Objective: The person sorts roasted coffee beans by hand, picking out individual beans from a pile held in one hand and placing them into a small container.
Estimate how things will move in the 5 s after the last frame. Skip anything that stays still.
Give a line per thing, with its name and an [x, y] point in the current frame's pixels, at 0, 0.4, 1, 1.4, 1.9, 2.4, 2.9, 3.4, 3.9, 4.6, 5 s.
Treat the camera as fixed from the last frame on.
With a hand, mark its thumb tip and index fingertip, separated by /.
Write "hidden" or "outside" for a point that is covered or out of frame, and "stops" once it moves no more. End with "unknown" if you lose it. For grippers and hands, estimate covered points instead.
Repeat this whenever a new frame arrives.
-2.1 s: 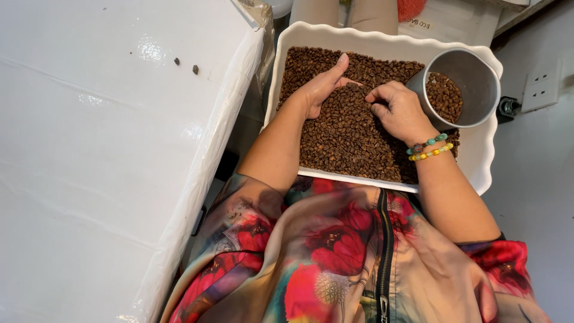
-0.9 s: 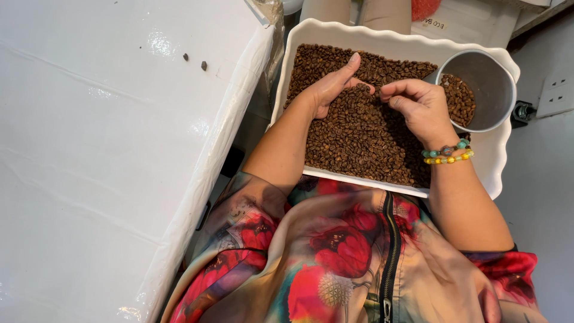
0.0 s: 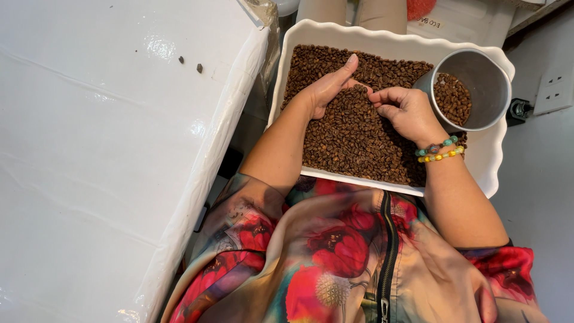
single roasted coffee bean: hidden hidden [376, 93] [388, 94] [380, 90] [380, 86] [384, 89] [381, 89] hidden hidden hidden
left hand: [353, 55]/[370, 91] [350, 43]/[363, 79] [353, 54]/[364, 88] [381, 79]/[378, 95] [378, 99]/[379, 94] [375, 97]/[377, 92] [367, 77]/[370, 75] [356, 53]/[358, 77] [359, 56]/[361, 86] [358, 55]/[363, 85] [357, 55]/[370, 88]
right hand: [382, 111]/[373, 99] [376, 103]/[371, 98] [382, 102]/[381, 92] [392, 101]/[398, 88] [379, 99]/[386, 88] [384, 91]/[390, 80] [388, 93]/[395, 88] [389, 92]/[386, 85] [364, 107]/[359, 99] [381, 92]/[378, 91] [481, 64]/[477, 73]

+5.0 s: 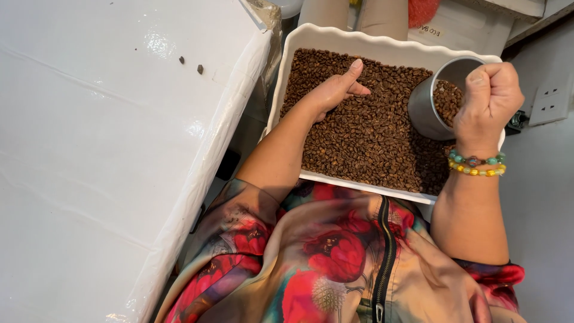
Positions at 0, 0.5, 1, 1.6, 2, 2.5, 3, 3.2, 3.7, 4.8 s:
pile of roasted coffee beans: [351, 114] [348, 114] [340, 114] [359, 108] [352, 103] [340, 119] [346, 116] [345, 117] [348, 118] [342, 119]
left hand: [358, 61]/[369, 94] [354, 61]/[368, 95] [350, 61]/[365, 94] [363, 65]/[367, 83] [349, 57]/[338, 88] [356, 61]/[368, 96] [353, 60]/[372, 97] [352, 61]/[372, 99] [353, 62]/[374, 100] [350, 60]/[373, 89]
right hand: [479, 75]/[474, 83] [394, 103]/[390, 95] [338, 146]/[330, 111] [375, 84]/[381, 63] [363, 86]/[369, 84] [351, 128]/[345, 110] [368, 164]/[351, 144] [369, 163]/[359, 145] [379, 121]/[373, 114] [360, 119]/[359, 112]

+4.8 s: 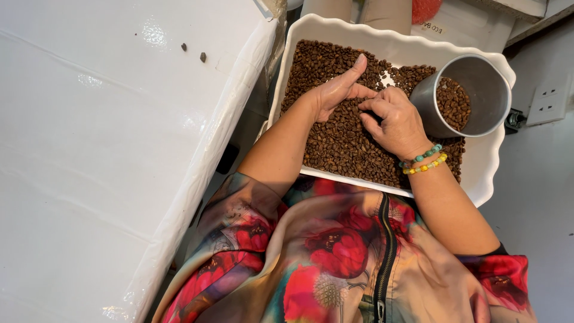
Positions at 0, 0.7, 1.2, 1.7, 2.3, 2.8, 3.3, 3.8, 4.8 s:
pile of roasted coffee beans: [348, 116] [357, 117] [351, 117] [354, 115] [350, 116] [349, 116] [348, 116] [352, 118] [366, 127]
left hand: [359, 55]/[380, 86] [361, 57]/[383, 92] [360, 54]/[385, 94] [360, 54]/[388, 97] [359, 55]/[384, 96] [358, 55]/[382, 94] [358, 55]/[383, 91] [358, 54]/[387, 93] [386, 80]/[389, 103]
right hand: [365, 116]/[364, 109] [404, 101]/[410, 92] [375, 117]/[372, 112] [385, 108]/[382, 100] [374, 112]/[372, 104] [373, 117]/[370, 104] [369, 116]/[368, 106] [389, 104]/[388, 108] [494, 107]/[496, 108]

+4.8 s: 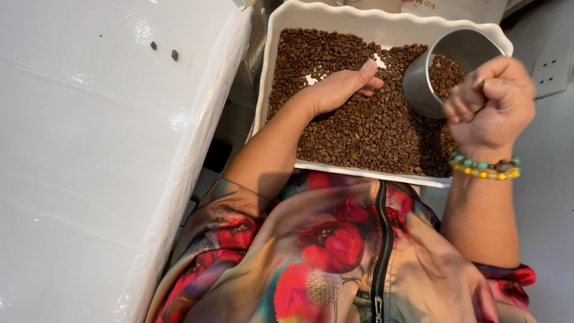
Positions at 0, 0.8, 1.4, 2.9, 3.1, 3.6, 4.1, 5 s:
pile of roasted coffee beans: [355, 115] [352, 124] [356, 121] [351, 113] [348, 113] [347, 112] [333, 113] [346, 112]
left hand: [371, 65]/[378, 87] [372, 63]/[376, 93] [371, 61]/[374, 90] [362, 53]/[374, 91] [360, 53]/[374, 92] stops
right hand: [485, 84]/[487, 86] [379, 124]/[372, 114] [448, 82]/[447, 79] [382, 123]/[380, 117] [382, 121]/[375, 110] [378, 121]/[375, 107] [352, 121]/[344, 113] [477, 92]/[480, 77]

